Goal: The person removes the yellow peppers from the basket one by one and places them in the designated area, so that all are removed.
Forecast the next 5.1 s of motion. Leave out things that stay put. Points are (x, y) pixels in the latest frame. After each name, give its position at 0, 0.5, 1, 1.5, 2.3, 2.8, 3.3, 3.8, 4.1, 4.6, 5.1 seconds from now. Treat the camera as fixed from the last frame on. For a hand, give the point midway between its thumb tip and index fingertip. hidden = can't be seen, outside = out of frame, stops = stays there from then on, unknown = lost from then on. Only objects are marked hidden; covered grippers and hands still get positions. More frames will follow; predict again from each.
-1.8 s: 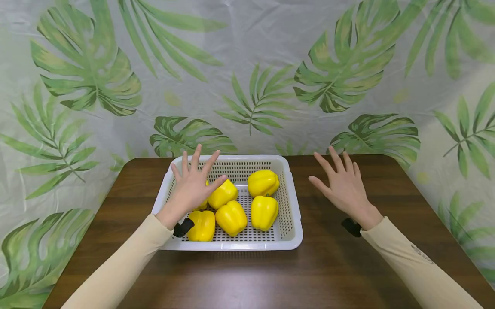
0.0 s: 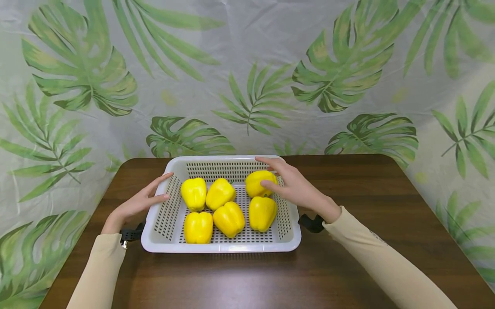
yellow bell pepper: (229, 220) (229, 220) (229, 220) (229, 220) (227, 221) (225, 220) (225, 222) (223, 228) (223, 230) (225, 225) (230, 210)
right hand: (261, 171) (246, 178) (236, 189) (229, 205) (231, 215) (229, 214) (229, 217) (225, 223) (224, 225) (226, 218) (234, 202)

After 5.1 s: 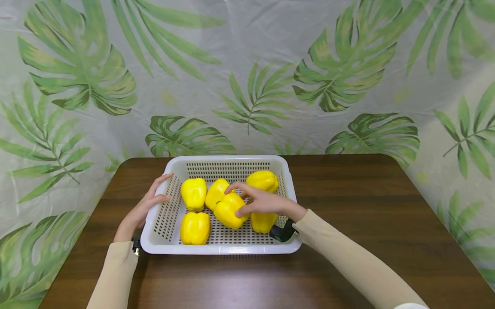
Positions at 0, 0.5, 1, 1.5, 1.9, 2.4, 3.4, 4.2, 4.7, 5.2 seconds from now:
yellow bell pepper: (230, 210) (239, 203) (249, 194) (259, 187) (268, 182) (282, 176) (305, 172) (309, 179) stops
right hand: (234, 202) (243, 194) (253, 185) (263, 178) (273, 171) (287, 166) (312, 161) (315, 170) stops

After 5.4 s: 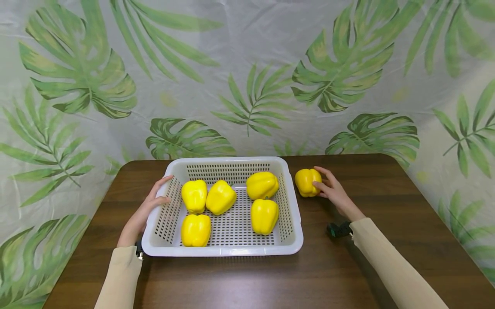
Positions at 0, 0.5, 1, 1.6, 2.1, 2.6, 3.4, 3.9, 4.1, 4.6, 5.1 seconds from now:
right hand: (317, 173) (324, 171) (323, 168) (304, 164) (290, 162) (273, 165) (247, 172) (235, 178) (232, 179) (228, 186) (227, 188)

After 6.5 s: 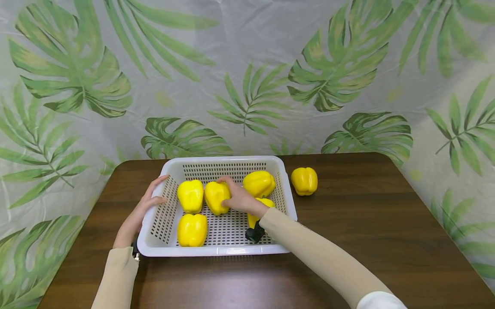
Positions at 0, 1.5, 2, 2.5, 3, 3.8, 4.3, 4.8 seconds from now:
yellow bell pepper: (217, 197) (214, 199) (217, 191) (228, 183) (240, 179) (262, 174) (276, 170) (289, 167)
right hand: (223, 191) (219, 192) (222, 183) (234, 176) (246, 172) (269, 167) (284, 163) (297, 160)

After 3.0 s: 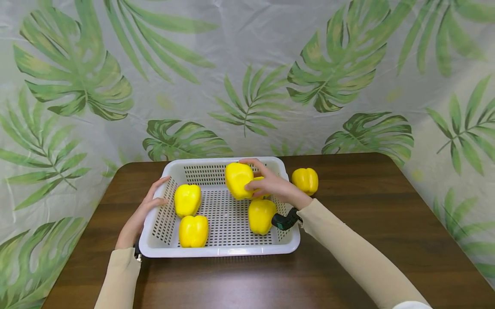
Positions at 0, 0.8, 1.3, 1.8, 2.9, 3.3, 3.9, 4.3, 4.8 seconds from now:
yellow bell pepper: (240, 180) (262, 175) (276, 171) (289, 168) (317, 169) (327, 170) (334, 173) (334, 178) (330, 180)
right hand: (246, 173) (269, 167) (284, 164) (297, 161) (326, 162) (334, 163) (340, 166) (340, 171) (336, 173)

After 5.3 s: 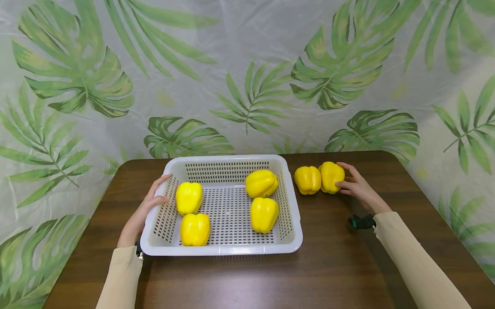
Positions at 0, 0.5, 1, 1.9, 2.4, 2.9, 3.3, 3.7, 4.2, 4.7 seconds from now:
yellow bell pepper: (264, 215) (264, 215) (264, 215) (264, 215) (264, 215) (264, 215) (264, 215) (264, 215) (262, 216) (254, 217)
right hand: (339, 172) (344, 170) (350, 165) (320, 168) (300, 171) (282, 176) (266, 185) (259, 193) (258, 202) (253, 205)

